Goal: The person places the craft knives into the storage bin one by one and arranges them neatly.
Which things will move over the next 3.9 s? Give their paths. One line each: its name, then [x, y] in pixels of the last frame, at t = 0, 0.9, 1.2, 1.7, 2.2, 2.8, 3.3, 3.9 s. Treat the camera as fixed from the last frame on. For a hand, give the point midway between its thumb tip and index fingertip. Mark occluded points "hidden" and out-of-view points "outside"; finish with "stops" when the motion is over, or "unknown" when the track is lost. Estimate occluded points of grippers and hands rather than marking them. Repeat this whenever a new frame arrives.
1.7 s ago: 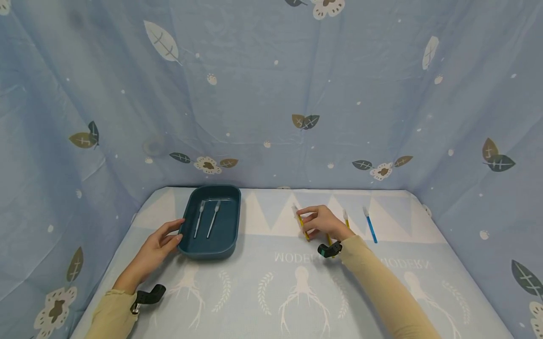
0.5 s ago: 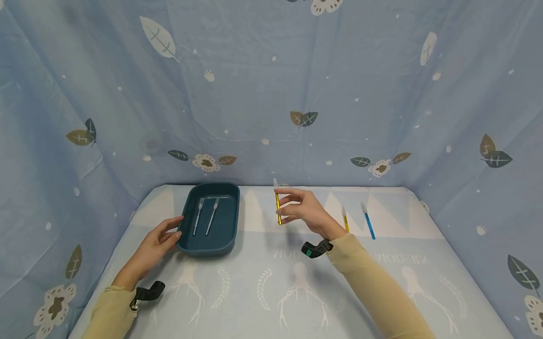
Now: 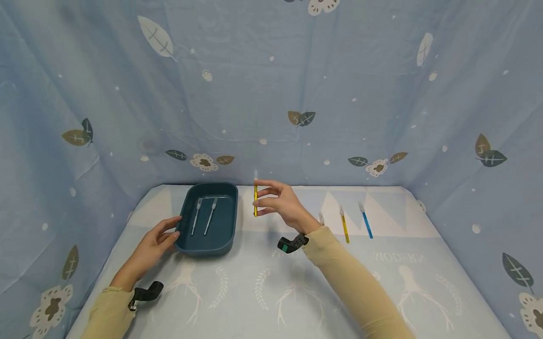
gold craft knife with clear cap: [255, 194] [229, 192] [221, 193] [214, 196] [204, 201] [203, 207] stops
right hand: [252, 193] [223, 191] [215, 193] [207, 196] [198, 201] [196, 208] stops

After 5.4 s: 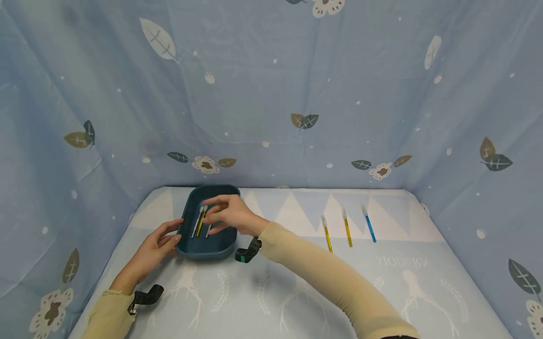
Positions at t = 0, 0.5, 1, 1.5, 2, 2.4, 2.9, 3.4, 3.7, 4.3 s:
right hand: [200, 212] [218, 210] [240, 209] [265, 203] [295, 203] [313, 207] [327, 218] [327, 230] [327, 233] [320, 235]

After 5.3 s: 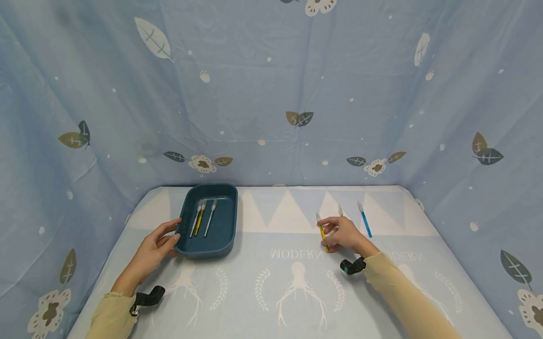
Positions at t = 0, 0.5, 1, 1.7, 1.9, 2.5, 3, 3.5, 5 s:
gold craft knife with clear cap: [323, 234] [324, 233] [324, 233] [323, 232] [322, 230] [313, 228] [303, 228] [290, 222] [256, 212]
right hand: [317, 235] [318, 233] [319, 233] [320, 230] [319, 226] [309, 226] [300, 226] [287, 221] [251, 211]

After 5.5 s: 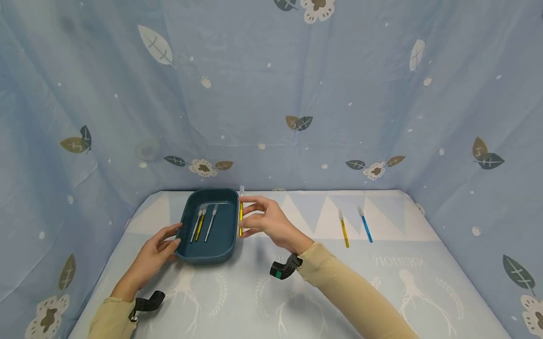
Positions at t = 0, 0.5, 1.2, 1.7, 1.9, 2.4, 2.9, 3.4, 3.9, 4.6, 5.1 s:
gold craft knife with clear cap: [241, 213] [229, 210] [216, 210] [209, 210] [209, 211] [208, 212] [207, 216] [206, 219] stops
right hand: [236, 212] [224, 210] [211, 209] [203, 210] [201, 211] [202, 213] [200, 215] [201, 215] [201, 216] [201, 207] [211, 204]

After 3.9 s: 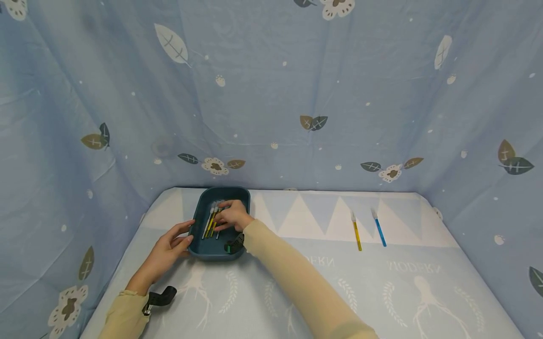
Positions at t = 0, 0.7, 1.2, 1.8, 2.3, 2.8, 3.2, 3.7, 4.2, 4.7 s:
right hand: [212, 214] [213, 205] [224, 202] [258, 206] [292, 205] [325, 208] [338, 211] [352, 213] [357, 221] [356, 225]

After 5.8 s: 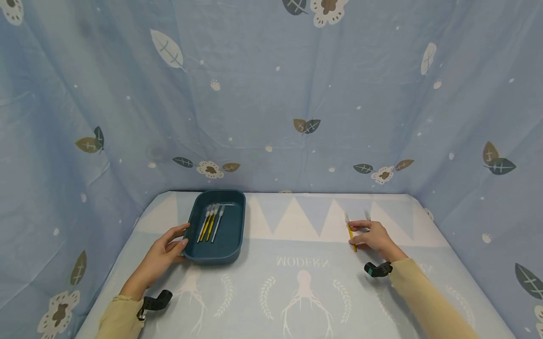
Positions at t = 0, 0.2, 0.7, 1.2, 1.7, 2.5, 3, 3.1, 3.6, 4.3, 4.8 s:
gold craft knife with clear cap: [350, 233] [350, 232] [350, 233] [351, 234] [350, 233] [350, 235] [338, 234] [335, 233] [319, 232] [293, 221] [267, 215]
right hand: [347, 234] [347, 233] [348, 234] [348, 234] [348, 233] [349, 234] [337, 233] [334, 232] [319, 228] [293, 219] [267, 213]

